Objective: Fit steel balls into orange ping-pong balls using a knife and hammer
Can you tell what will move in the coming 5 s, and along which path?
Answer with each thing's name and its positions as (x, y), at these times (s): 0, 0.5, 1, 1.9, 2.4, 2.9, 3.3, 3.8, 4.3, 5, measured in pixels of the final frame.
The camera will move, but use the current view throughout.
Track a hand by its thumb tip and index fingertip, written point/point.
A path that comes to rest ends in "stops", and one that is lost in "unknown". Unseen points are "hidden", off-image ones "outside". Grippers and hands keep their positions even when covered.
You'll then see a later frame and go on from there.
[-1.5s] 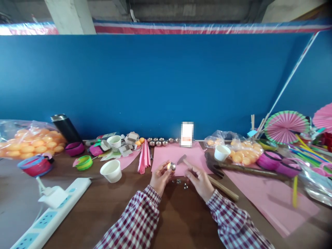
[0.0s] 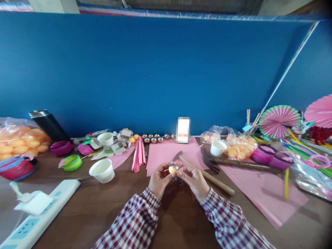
orange ball with steel studs: (173, 169) (173, 170) (173, 169) (174, 171) (174, 171) (175, 171) (171, 171) (161, 165) stops
small wooden-handled hammer: (205, 174) (205, 174) (205, 174) (205, 174) (205, 174) (205, 174) (205, 174) (205, 174) (203, 168) (193, 175)
left hand: (175, 174)/(172, 164) (175, 174)/(171, 164) (175, 175)/(171, 164) (177, 176)/(173, 165) (177, 176)/(174, 166) (177, 177)/(174, 166) (173, 172)/(171, 166) (160, 162)/(161, 160) (166, 167)/(162, 158) (165, 167)/(161, 159)
right hand: (180, 172)/(179, 175) (180, 173)/(178, 176) (179, 173)/(178, 176) (180, 175)/(179, 165) (180, 174)/(177, 165) (180, 175)/(177, 166) (178, 172)/(175, 165) (189, 170)/(185, 163) (199, 166)/(196, 164) (189, 175)/(185, 162)

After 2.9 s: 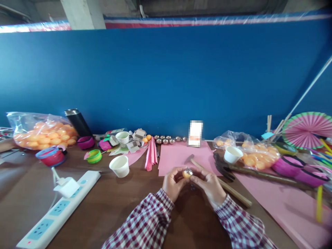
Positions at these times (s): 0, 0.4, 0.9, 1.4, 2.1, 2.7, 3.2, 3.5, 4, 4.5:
orange ball with steel studs: (187, 174) (184, 173) (174, 166) (175, 164) (174, 166) (173, 166) (172, 163) (172, 165) stops
small wooden-handled hammer: (218, 181) (218, 181) (218, 181) (216, 174) (207, 180) (206, 181) (218, 177) (220, 179) stops
left hand: (190, 180)/(187, 168) (185, 174)/(184, 168) (173, 163)/(173, 161) (179, 168)/(174, 160) (178, 169)/(173, 160) (177, 168)/(171, 160) (175, 167)/(169, 159) (176, 167)/(170, 160) stops
right hand: (193, 177)/(190, 168) (191, 175)/(188, 167) (202, 174)/(198, 166) (212, 171)/(209, 169) (202, 178)/(198, 166) (201, 180)/(197, 167) (211, 173)/(206, 161) (212, 174)/(205, 165) (210, 175)/(202, 163) outside/(291, 237)

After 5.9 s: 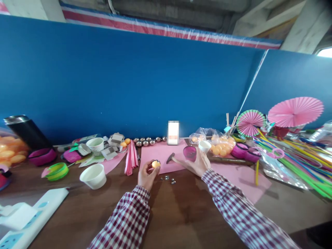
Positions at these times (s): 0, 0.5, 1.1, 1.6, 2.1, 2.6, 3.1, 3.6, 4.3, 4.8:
orange ball with steel studs: (156, 165) (156, 164) (156, 164) (156, 165) (157, 165) (159, 166) (160, 166) (163, 167) stops
small steel stud: hidden hidden hidden hidden hidden (168, 176) (170, 172) (172, 170) stops
left hand: (160, 167)/(155, 161) (160, 166)/(155, 161) (160, 166)/(155, 161) (160, 166)/(156, 162) (160, 168)/(157, 162) (162, 169)/(158, 161) (161, 167)/(158, 162) (164, 169)/(162, 162) (164, 170)/(162, 162) (166, 171)/(163, 163)
right hand: (188, 158)/(194, 149) (184, 159)/(192, 144) (190, 159)/(172, 163) (175, 174)/(171, 173) (170, 176)/(167, 176) (170, 176)/(169, 178) (171, 173)/(172, 175) (172, 170)/(170, 172) (172, 170)/(170, 170) (174, 168)/(172, 168)

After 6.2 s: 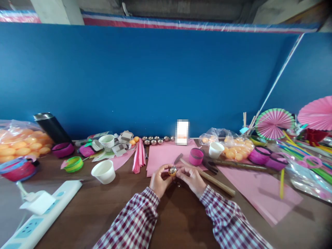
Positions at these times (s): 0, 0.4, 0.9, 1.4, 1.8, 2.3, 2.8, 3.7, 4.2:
orange ball with steel studs: (173, 172) (172, 171) (173, 172) (174, 172) (174, 172) (173, 172) (173, 170) (159, 163) (158, 166)
left hand: (177, 177)/(173, 167) (178, 177)/(174, 167) (177, 177)/(174, 168) (176, 177)/(174, 168) (176, 178)/(174, 167) (177, 178)/(174, 167) (175, 173)/(172, 167) (161, 167)/(157, 157) (161, 168)/(156, 159)
right hand: (178, 174)/(177, 176) (177, 174)/(177, 177) (177, 175)/(178, 177) (178, 176)/(174, 168) (178, 176)/(173, 168) (178, 174)/(174, 167) (178, 172)/(174, 166) (199, 174)/(199, 171) (192, 171)/(192, 172)

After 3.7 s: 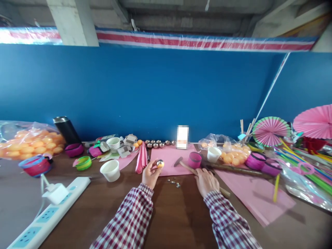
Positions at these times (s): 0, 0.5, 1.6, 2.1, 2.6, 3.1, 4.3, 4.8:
small wooden-handled hammer: (201, 176) (194, 175) (186, 178) (190, 175) stops
right hand: (197, 176)/(197, 173) (189, 172)/(190, 173) (183, 178)/(180, 168) (186, 175)/(183, 165) (184, 176)/(183, 165) stops

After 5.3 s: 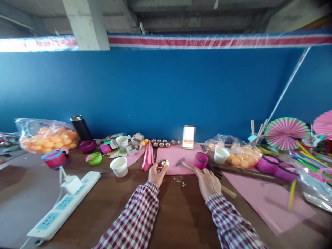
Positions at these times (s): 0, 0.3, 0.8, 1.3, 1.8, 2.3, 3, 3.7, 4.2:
orange ball with steel studs: (165, 164) (166, 164) (170, 164) (174, 165) (176, 168) (177, 167) (175, 166) (179, 167) (178, 168)
left hand: (168, 165)/(164, 160) (170, 167)/(166, 160) (173, 169)/(169, 159) (176, 170)/(172, 159) (178, 173)/(175, 163) (177, 171)/(176, 163) (177, 170)/(174, 161) (176, 168)/(178, 163) (177, 169)/(178, 163)
right hand: (199, 174)/(196, 167) (197, 173)/(193, 170) (183, 175)/(180, 176) (182, 172)/(182, 174) (185, 169)/(185, 169) (184, 170)/(184, 169) (185, 168)/(185, 171) (185, 169)/(184, 172) (184, 169)/(183, 173)

